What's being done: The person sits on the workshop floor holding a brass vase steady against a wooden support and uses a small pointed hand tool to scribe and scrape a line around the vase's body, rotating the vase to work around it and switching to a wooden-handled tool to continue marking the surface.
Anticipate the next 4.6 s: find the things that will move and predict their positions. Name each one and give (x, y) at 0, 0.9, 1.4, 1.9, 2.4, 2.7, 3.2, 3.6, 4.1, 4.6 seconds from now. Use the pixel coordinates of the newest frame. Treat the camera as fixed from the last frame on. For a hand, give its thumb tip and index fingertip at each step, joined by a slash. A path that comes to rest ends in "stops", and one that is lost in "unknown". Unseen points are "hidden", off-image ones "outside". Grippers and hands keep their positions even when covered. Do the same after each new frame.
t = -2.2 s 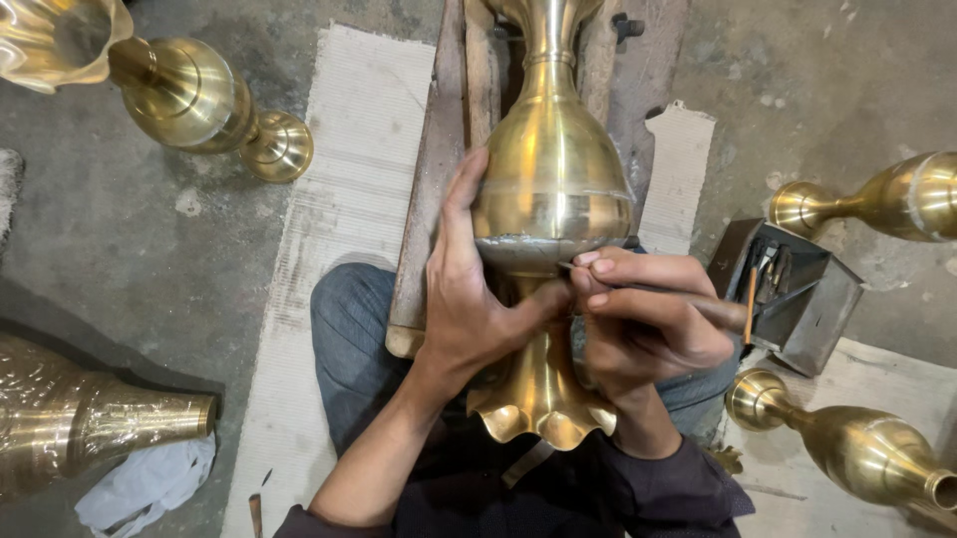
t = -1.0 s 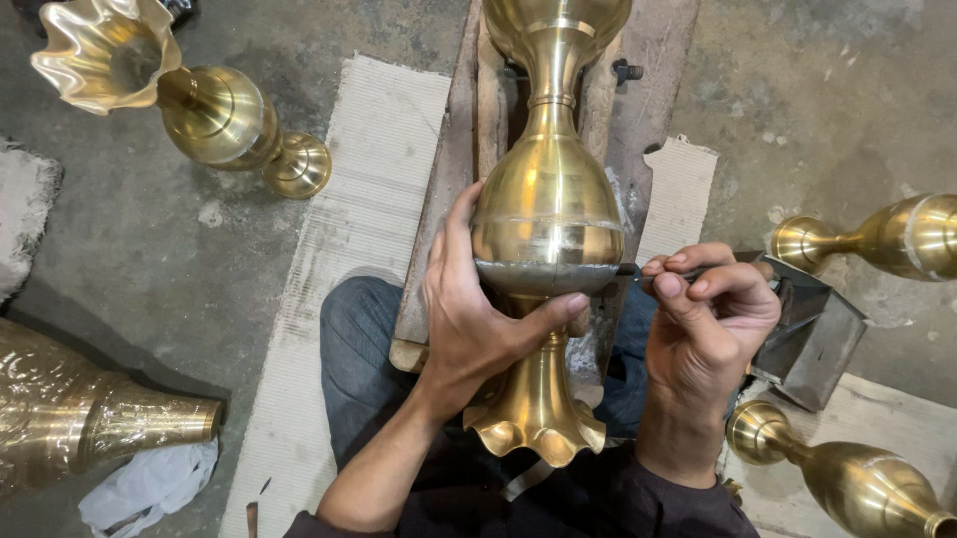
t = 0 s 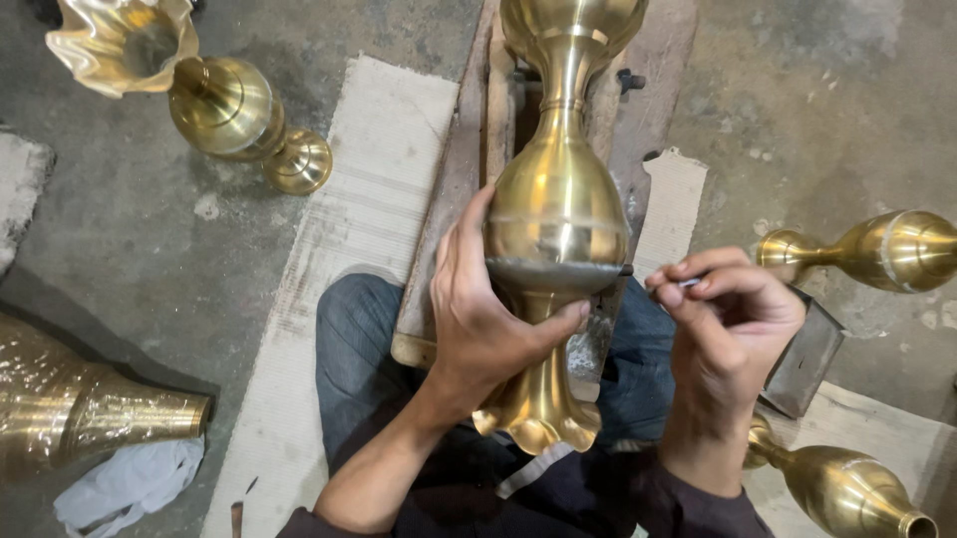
brass vase with fluted rim: (556, 227) (561, 243) (558, 255) (567, 303) (554, 301) (526, 352) (588, 208) (547, 198) stops
wooden-handled scriber: (715, 279) (701, 321) (705, 330) (699, 266) (691, 331) (655, 327) (603, 322) (559, 317) (571, 356) (683, 377)
left hand: (585, 304)/(488, 183) (579, 312)/(491, 175) (561, 311)/(486, 187) (557, 350)/(493, 209) (473, 335)/(520, 265) (387, 322)/(501, 287) (557, 246)/(533, 160) (557, 283)/(476, 175) (548, 287)/(477, 182) (545, 294)/(471, 183)
right hand: (672, 287)/(695, 294) (676, 310)/(689, 279) (680, 331)/(674, 314) (645, 260)/(660, 230) (630, 324)/(654, 282) (639, 332)/(669, 259) (546, 340)/(567, 306) (526, 322)/(554, 307) (549, 338)/(552, 309) (655, 359)/(641, 346)

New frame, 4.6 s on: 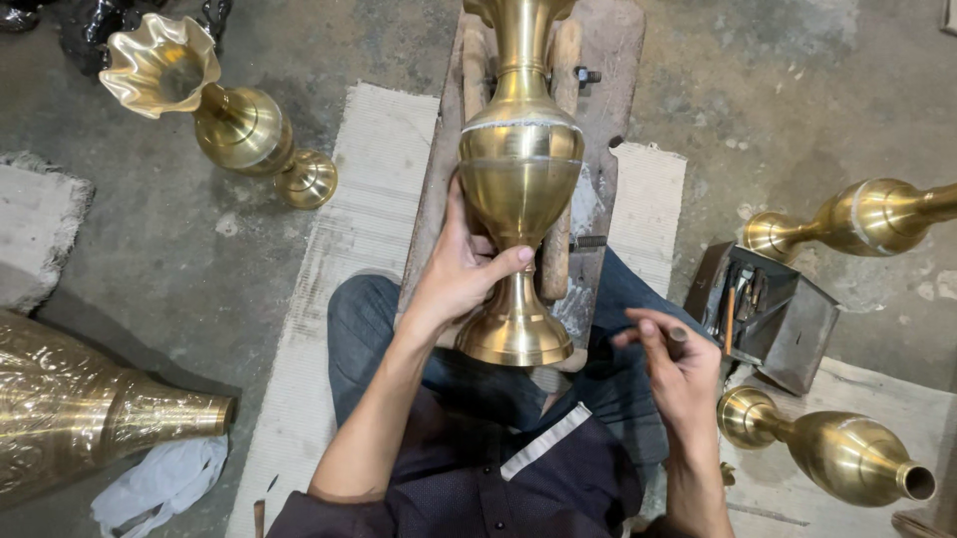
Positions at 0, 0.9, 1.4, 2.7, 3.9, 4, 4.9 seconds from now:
brass vase with fluted rim: (520, 155) (516, 156) (515, 160) (209, 244) (207, 226) stops
brass vase with fluted rim: (242, 129) (242, 129) (242, 129) (242, 129) (251, 115) (264, 93) (514, 165)
wooden-handled scriber: (671, 338) (681, 365) (676, 358) (701, 325) (703, 338) (703, 336) (681, 362)
left hand: (529, 254)/(459, 165) (533, 260)/(484, 168) (542, 257)/(463, 169) (251, 194)/(185, 209) (303, 111)/(210, 113) (314, 126)/(233, 96) (546, 271)/(534, 245)
right hand: (644, 322)/(631, 313) (656, 345)/(640, 338) (650, 338)/(634, 331) (668, 298)/(654, 299) (674, 308)/(658, 304) (674, 312)/(660, 308) (658, 344)/(646, 334)

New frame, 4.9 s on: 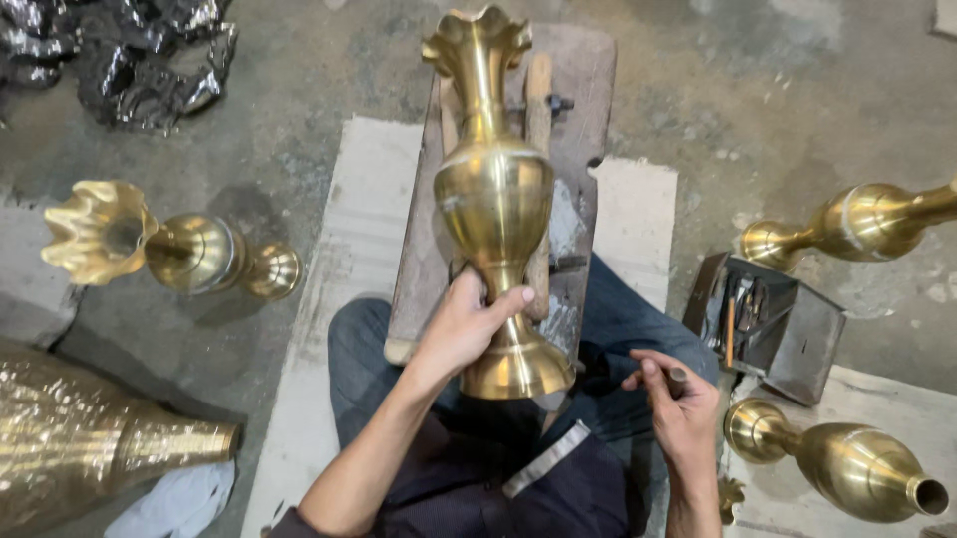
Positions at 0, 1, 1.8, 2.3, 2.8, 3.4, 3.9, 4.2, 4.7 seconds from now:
brass vase with fluted rim: (493, 194) (477, 224) (475, 244) (478, 211) (497, 183) stops
wooden-handled scriber: (673, 380) (661, 473) (665, 481) hidden hidden hidden hidden hidden hidden
dark metal dividers: hidden hidden outside outside (689, 411) (626, 288) (638, 283) (621, 281) (594, 272)
left hand: (527, 295)/(517, 270) (510, 282)/(510, 281) (508, 283)/(514, 276) (514, 275)/(479, 270) (533, 281)/(498, 249) (541, 261)/(421, 165) (528, 242)/(442, 152) (528, 243)/(442, 153) (545, 248)/(458, 152)
right hand: (647, 362)/(636, 353) (662, 457)/(665, 442) outside outside (672, 435)/(718, 393) (605, 301)/(624, 259) (614, 297)/(635, 258) (605, 299)/(623, 255) (584, 293)/(594, 247)

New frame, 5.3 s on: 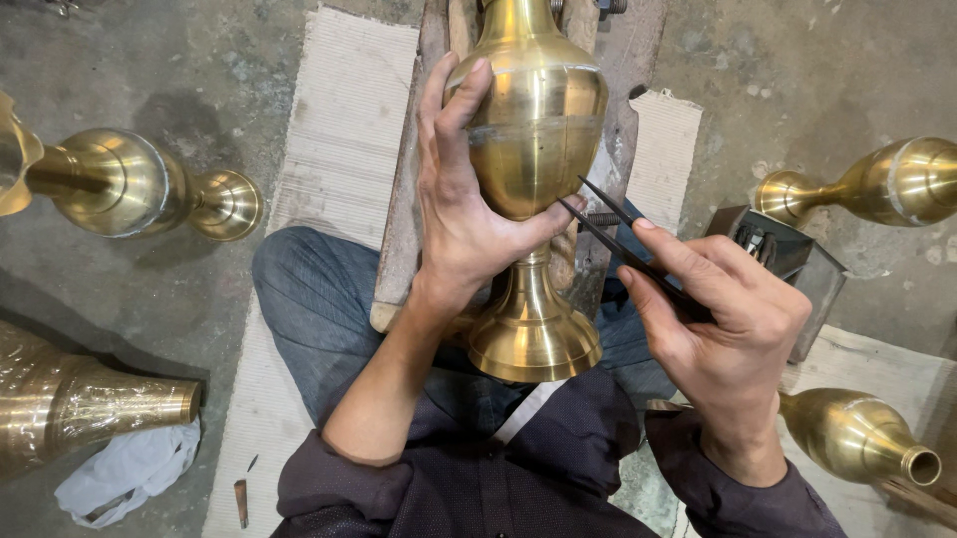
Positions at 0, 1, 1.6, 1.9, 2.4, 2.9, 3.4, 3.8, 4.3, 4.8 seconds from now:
dark metal dividers: (640, 250) (629, 224) (621, 219) (632, 222) (578, 199) (556, 192) (551, 188) (580, 201) (646, 211) (627, 177)
left hand: (577, 208)/(477, 78) (578, 206)/(475, 78) (575, 205)/(478, 81) (586, 203)/(479, 79) (586, 211)/(469, 73) (581, 212)/(470, 76) (577, 209)/(470, 89) (581, 201)/(468, 88) (564, 209)/(462, 88) (553, 214)/(460, 87)
right hand: (628, 271)/(647, 218) (642, 257)/(634, 205) (645, 262)/(633, 206) (644, 254)/(643, 194) (600, 242)/(616, 218) (577, 228)/(596, 208) (597, 244)/(577, 199) (598, 252)/(587, 219) (642, 237)/(644, 187) (708, 197)/(617, 174)

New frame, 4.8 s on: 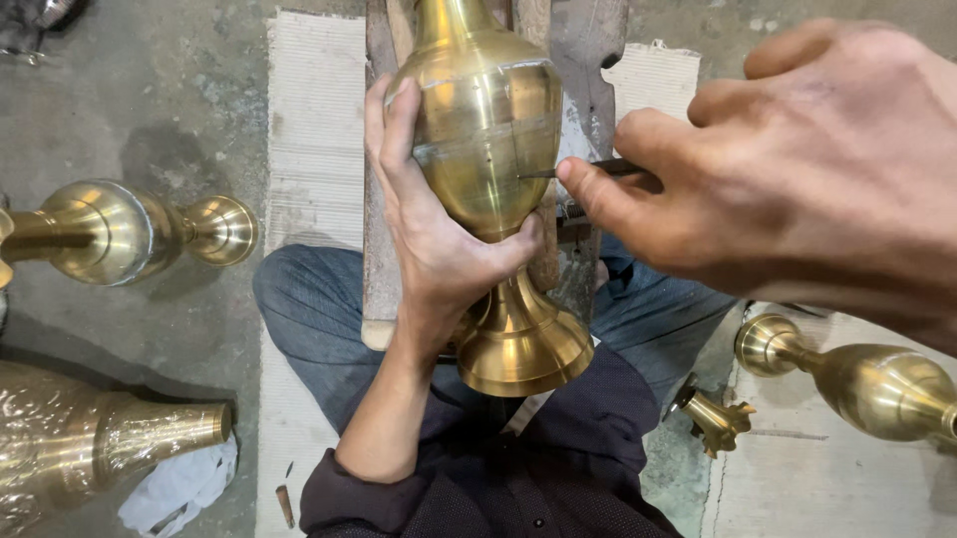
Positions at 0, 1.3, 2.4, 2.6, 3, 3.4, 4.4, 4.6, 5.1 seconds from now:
dark metal dividers: (601, 169) (593, 166) (709, 222) (691, 220) (631, 233) (592, 235) (591, 242) (593, 241) (582, 237)
left hand: (532, 211)/(403, 102) (530, 209)/(398, 104) (515, 198)/(354, 82) (538, 189)/(383, 68) (539, 205)/(362, 91) (535, 198)/(405, 93) (535, 202)/(410, 96) (536, 199)/(414, 102) (530, 203)/(409, 110)
right hand: (690, 181)/(590, 165) (635, 165)/(585, 135) (691, 254)/(706, 189) (692, 249)/(695, 197) (638, 250)/(663, 194) (589, 260)/(606, 214) (588, 265)/(605, 218) (590, 262)/(605, 218) (584, 256)/(595, 221)

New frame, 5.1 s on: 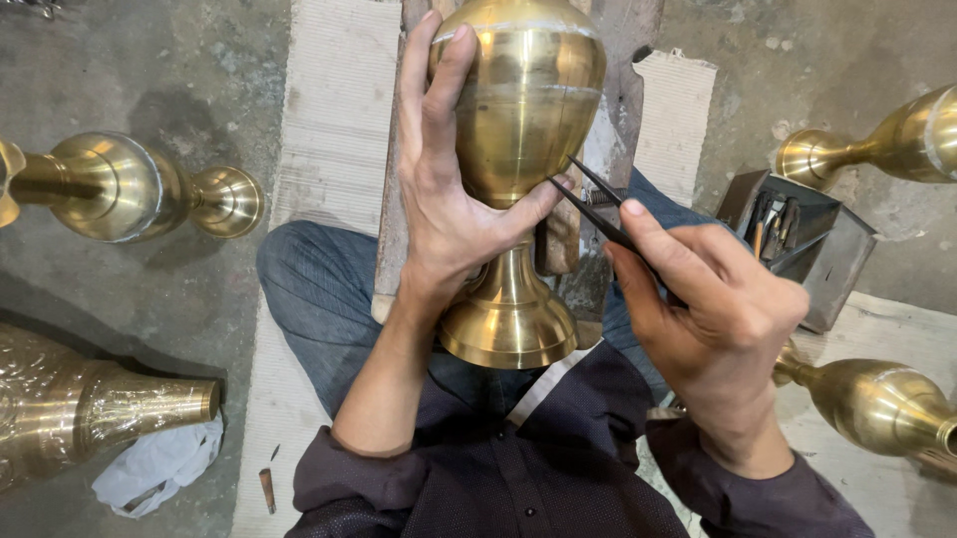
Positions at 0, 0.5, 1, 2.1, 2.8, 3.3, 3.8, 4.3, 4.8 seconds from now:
dark metal dividers: (613, 218) (609, 193) (616, 202) (612, 224) (606, 214) (613, 194) (611, 192) (620, 197) (577, 153)
left hand: (557, 186)/(455, 71) (559, 182)/(462, 54) (559, 184)/(460, 54) (553, 183)/(454, 57) (550, 180)/(454, 58) (557, 178)/(460, 49) (562, 177)/(462, 53) (575, 186)/(458, 37) (566, 196)/(402, 43)
right hand: (612, 239)/(630, 201) (627, 233)/(624, 178) (631, 235)/(637, 180) (607, 246)/(629, 201) (608, 238)/(622, 195) (618, 224)/(624, 180) (618, 228)/(622, 177) (622, 234)/(627, 164) (609, 194)/(607, 151)

